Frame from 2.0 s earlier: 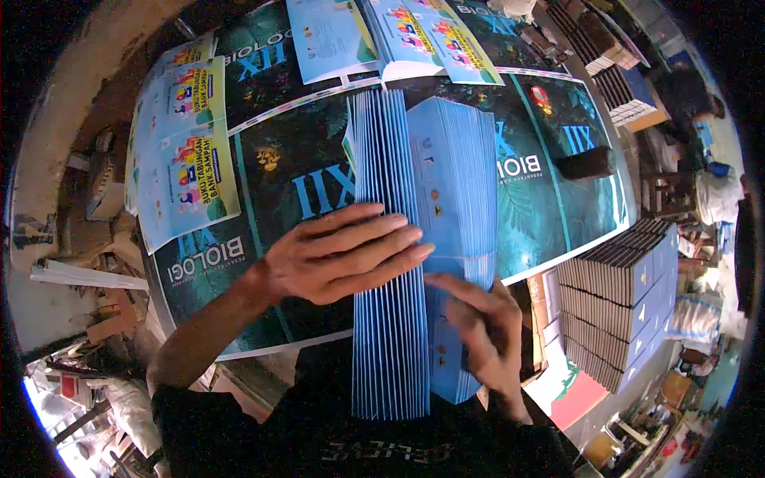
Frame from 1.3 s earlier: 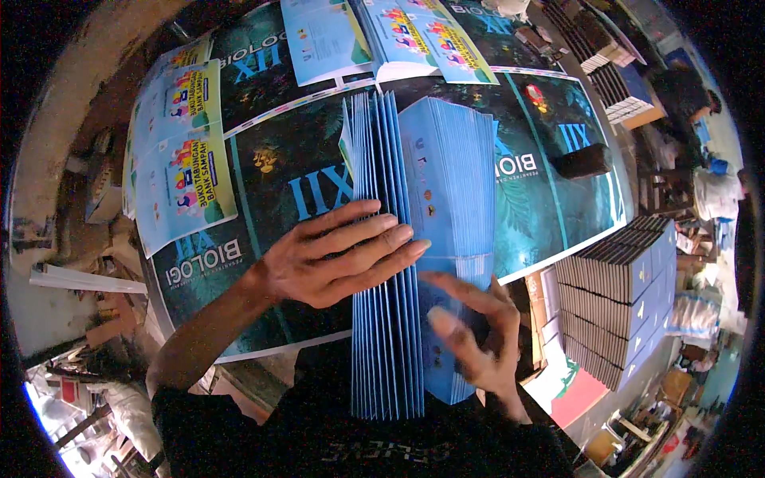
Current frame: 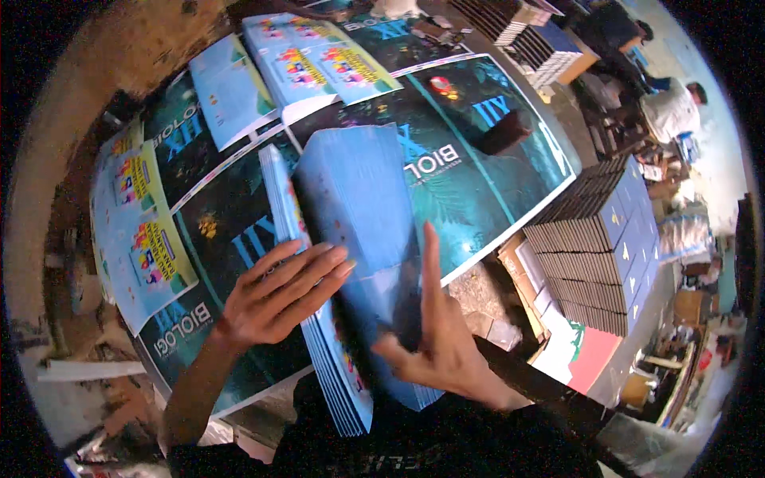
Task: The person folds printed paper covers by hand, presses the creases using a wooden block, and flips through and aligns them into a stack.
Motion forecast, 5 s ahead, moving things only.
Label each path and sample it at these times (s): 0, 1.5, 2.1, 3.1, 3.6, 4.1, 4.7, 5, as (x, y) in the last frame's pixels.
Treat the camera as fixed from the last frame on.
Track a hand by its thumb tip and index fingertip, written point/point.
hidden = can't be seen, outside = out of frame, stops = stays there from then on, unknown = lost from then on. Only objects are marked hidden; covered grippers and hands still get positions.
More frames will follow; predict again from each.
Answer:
thick stack of folded blue covers: (371, 251) (539, 140) (536, 142) stops
thin bunch of folded blue covers: (320, 311) (318, 307) (308, 325) (241, 285) (302, 279) stops
left hand: (322, 289)/(343, 269) (311, 286)/(338, 269) (279, 301)/(299, 279) (215, 294)/(221, 251) unknown
right hand: (387, 338)/(432, 233) (540, 173)/(537, 128) (568, 123)/(556, 140) (550, 163)/(553, 146) (547, 182)/(555, 154) unknown

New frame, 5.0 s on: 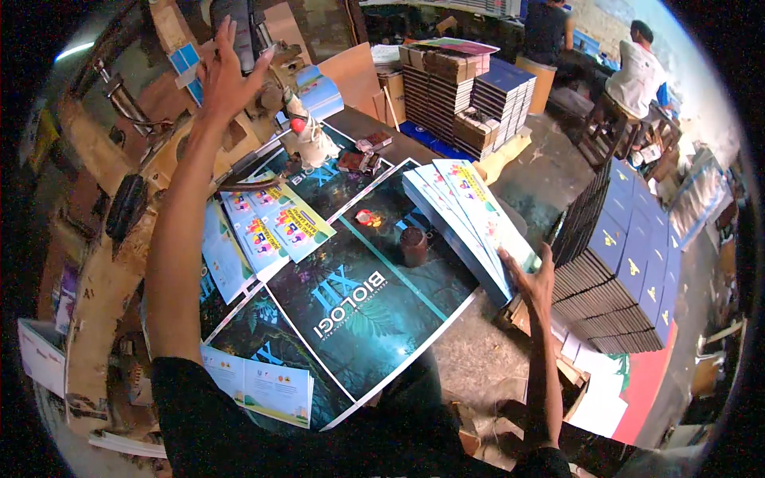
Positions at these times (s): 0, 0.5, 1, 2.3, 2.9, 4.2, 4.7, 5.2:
dark wooden block: (414, 246) (414, 246) (403, 251) (325, 278) stops
thick stack of folded blue covers: (470, 227) (466, 229) (475, 265) (380, 348) (371, 320) (447, 218) (473, 225) (447, 265)
flat folded light blue cover: (224, 257) (224, 257) (224, 257) (224, 257) (224, 257) (224, 257) (215, 259) (221, 283)
left hand: (272, 50)/(232, 16) (481, 318)/(464, 303) (409, 255)/(408, 239) (295, 357)/(277, 334) (290, 355)/(278, 306) (393, 201)/(337, 143) (245, 249)/(228, 251) (214, 294)/(188, 290)
right hand: (504, 253)/(538, 242) (521, 260)/(515, 257) (486, 325)/(484, 312) (453, 351)/(468, 317) (441, 345)/(464, 277) (525, 301)/(543, 279) (522, 268)/(521, 261) (488, 284)/(522, 246)

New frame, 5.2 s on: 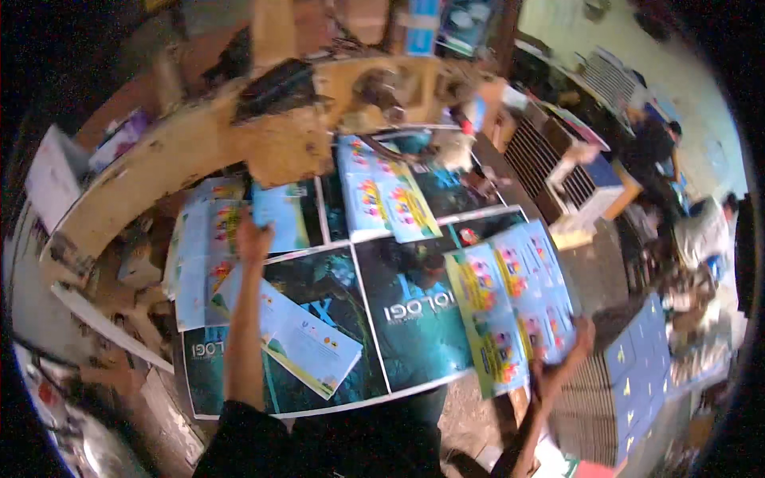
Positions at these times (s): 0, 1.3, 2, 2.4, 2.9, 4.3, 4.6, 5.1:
thick stack of folded blue covers: (516, 305) (487, 309) stops
thin bunch of folded blue covers: (289, 331) (289, 331) (289, 331) (289, 331) (273, 363) hidden hidden hidden
thick stack of folded blue covers: (385, 194) (357, 183) (271, 282) (185, 345) (178, 366) (322, 375) (322, 373) (331, 370)
left hand: (266, 224)/(240, 206) (376, 183)/(334, 188) (285, 284)/(277, 261) (207, 375)/(182, 351) (206, 388)/(178, 374) (260, 380)/(266, 349) (254, 381)/(236, 351) (263, 360)/(250, 328)
right hand: (538, 335)/(576, 317) (377, 221)/(379, 194) (358, 291)/(358, 278) (296, 346)/(304, 290) (284, 371)/(288, 336) (362, 387)/(360, 348) (389, 399)/(398, 354) (399, 391)/(429, 380)

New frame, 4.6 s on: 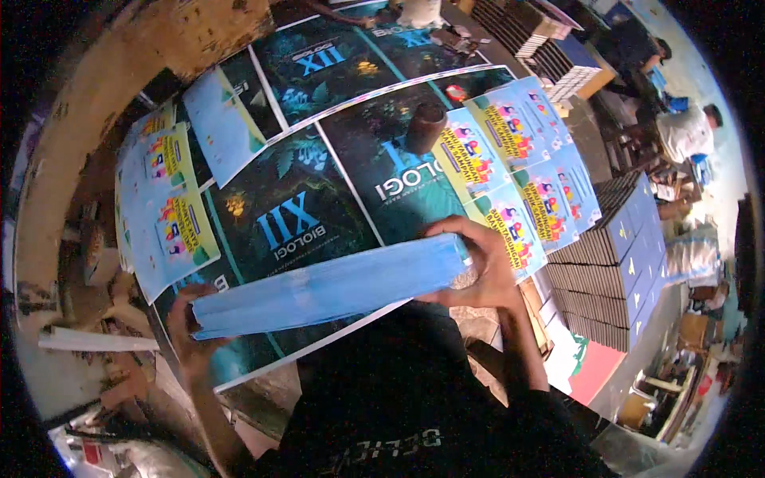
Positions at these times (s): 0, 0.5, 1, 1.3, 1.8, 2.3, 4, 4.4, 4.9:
thick stack of folded blue covers: (329, 288) (342, 282) (343, 281) (334, 287) (321, 291) stops
left hand: (249, 323)/(218, 293) (251, 293)/(227, 258) (317, 290)/(333, 263) (328, 286)/(362, 256) (323, 293)/(344, 270) (322, 290)/(344, 266) (322, 291)/(341, 269) (317, 292)/(330, 274) (316, 293)/(331, 273)
right hand: (418, 303)/(419, 242) (424, 291)/(459, 271) (440, 331)/(463, 305) (414, 381)/(397, 334) (368, 339)/(371, 297) (377, 320)/(370, 282) (368, 333)/(356, 273) (363, 333)/(356, 284) (368, 318)/(364, 265)

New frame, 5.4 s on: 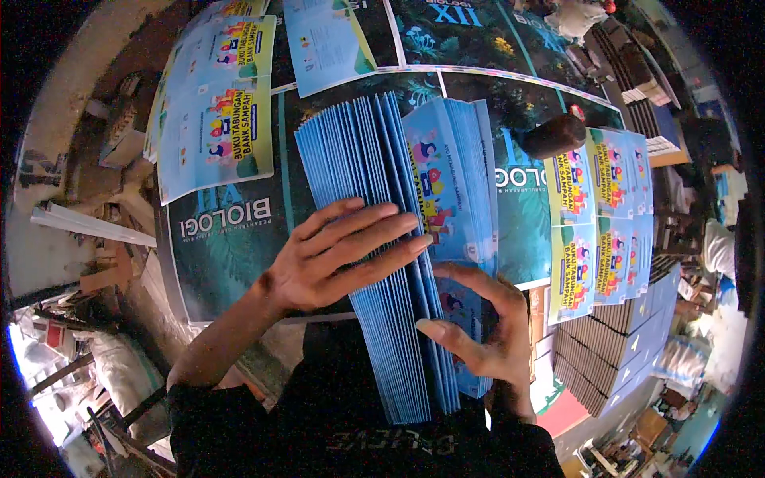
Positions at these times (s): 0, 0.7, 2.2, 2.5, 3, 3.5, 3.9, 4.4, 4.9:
thick stack of folded blue covers: (404, 257) (408, 256) (424, 256) (431, 256) (432, 257) (432, 256) (438, 251) (408, 231) (375, 282)
left hand: (383, 259)/(416, 243) (383, 259)/(417, 246) (384, 257)/(414, 244) (385, 251)/(417, 239) (390, 258)/(417, 243) (393, 257)/(423, 242) (391, 257)/(420, 244) (378, 245)/(410, 229) (362, 273)/(425, 249)
right hand: (424, 326)/(438, 264) (426, 327)/(441, 264) (432, 324)/(443, 276) (443, 321)/(437, 280) (422, 333)/(435, 282) (417, 339)/(429, 285) (444, 326)/(435, 276) (413, 326)/(493, 234) (438, 350)/(440, 313)

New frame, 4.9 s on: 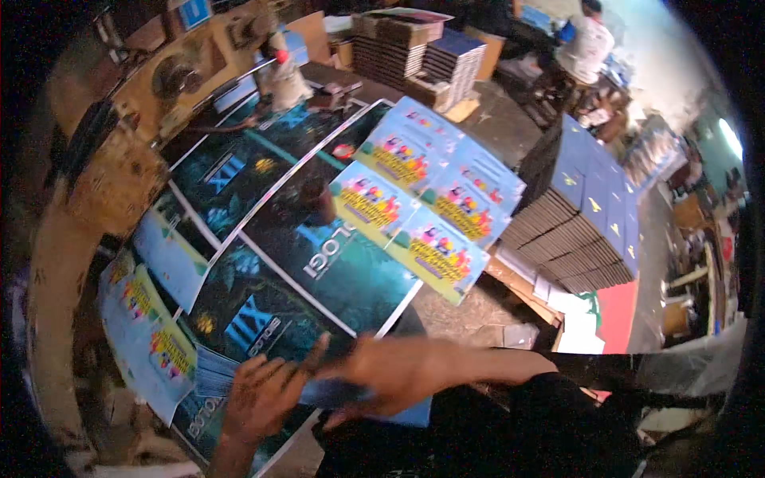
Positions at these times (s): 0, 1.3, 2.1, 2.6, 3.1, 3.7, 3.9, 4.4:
thick stack of folded blue covers: (313, 388) (423, 204) (411, 199) stops
flat folded light blue cover: (170, 257) (170, 257) (170, 257) (170, 257) (170, 257) (170, 257) (166, 255) (172, 240)
loose bunch of blue and yellow covers: (149, 335) (149, 335) (149, 335) (149, 335) (163, 344) (148, 383) (185, 399) (252, 372)
left hand: (291, 391)/(309, 348) (411, 319)/(391, 276) (345, 319)/(329, 322) (343, 322)/(326, 320) (149, 375)/(135, 385) (143, 412)/(134, 403) (177, 432)/(159, 418) (273, 419)/(253, 395)
right hand: (349, 401)/(331, 380) (478, 224)/(471, 205) (251, 14)/outside (222, 50)/(229, 14) (238, 292)/(225, 275) (233, 299)/(210, 283) (210, 296)/(195, 274) (254, 385)/(262, 330)

